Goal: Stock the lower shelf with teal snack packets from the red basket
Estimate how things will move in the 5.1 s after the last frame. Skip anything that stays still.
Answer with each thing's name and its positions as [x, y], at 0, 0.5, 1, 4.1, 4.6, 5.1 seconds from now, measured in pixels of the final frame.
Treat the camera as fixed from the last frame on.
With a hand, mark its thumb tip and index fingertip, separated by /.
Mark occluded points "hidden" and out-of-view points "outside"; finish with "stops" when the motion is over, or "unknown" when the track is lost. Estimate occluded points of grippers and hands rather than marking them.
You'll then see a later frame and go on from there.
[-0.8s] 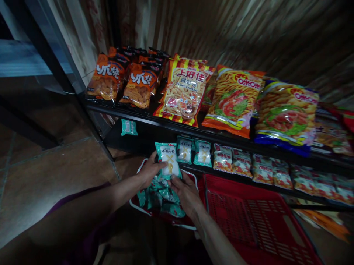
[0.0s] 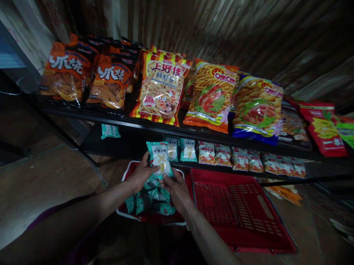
teal snack packet: [160, 160] [156, 154] [145, 139] hidden hidden [146, 122]
left hand: [160, 166]/[151, 151] [156, 160]/[149, 145] [144, 143]/[143, 136] unknown
right hand: [164, 174]/[165, 168] [159, 168]/[163, 164] [144, 153]/[150, 151] unknown

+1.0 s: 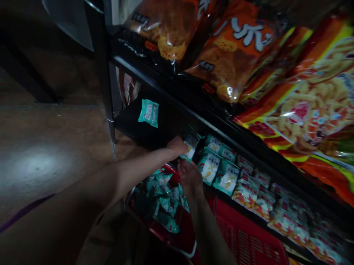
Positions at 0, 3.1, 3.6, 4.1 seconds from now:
teal snack packet: [190, 146] hidden hidden [194, 124]

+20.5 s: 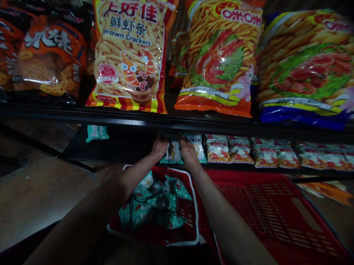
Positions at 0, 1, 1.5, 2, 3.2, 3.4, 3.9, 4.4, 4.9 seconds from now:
teal snack packet: [173, 150] [168, 151] [169, 151] [169, 148] [161, 154] stops
teal snack packet: hidden hidden hidden hidden hidden [149, 185] [169, 207] [178, 209] [162, 220]
left hand: [167, 138]/[166, 132] [166, 134]/[166, 134] [168, 137]/[170, 137] [153, 143]/[155, 138] [128, 201]/[133, 197] [121, 205]/[127, 202] [138, 216]/[148, 218] [141, 220]/[146, 223] [148, 186]/[150, 188]
right hand: [183, 135]/[176, 135] [179, 135]/[175, 133] [179, 137]/[175, 134] [175, 140]/[176, 135] [163, 196]/[163, 186] [169, 188]/[164, 189] [192, 186]/[180, 178] [190, 188]/[183, 183] [171, 192]/[166, 183]

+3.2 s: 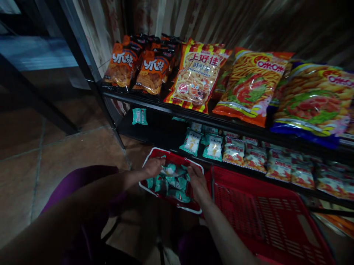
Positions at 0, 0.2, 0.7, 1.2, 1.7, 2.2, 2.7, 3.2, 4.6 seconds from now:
teal snack packet: hidden [180, 160] [194, 173] [201, 175] [192, 175] [186, 158] [183, 158] [181, 160] [188, 155]
left hand: [162, 168]/[164, 167] [165, 164]/[168, 164] [177, 170]/[183, 173] [182, 170]/[183, 173] [189, 154]/[186, 158] [174, 142]/[170, 146] [172, 141]/[169, 145] [171, 141]/[168, 145] [176, 146]/[177, 145]
right hand: [189, 168]/[188, 164] [195, 164]/[189, 166] [214, 163]/[204, 159] [212, 164]/[207, 162] [201, 162]/[195, 159] [208, 160]/[194, 160] [188, 171]/[189, 165] [185, 175]/[188, 165] [189, 171]/[195, 165]

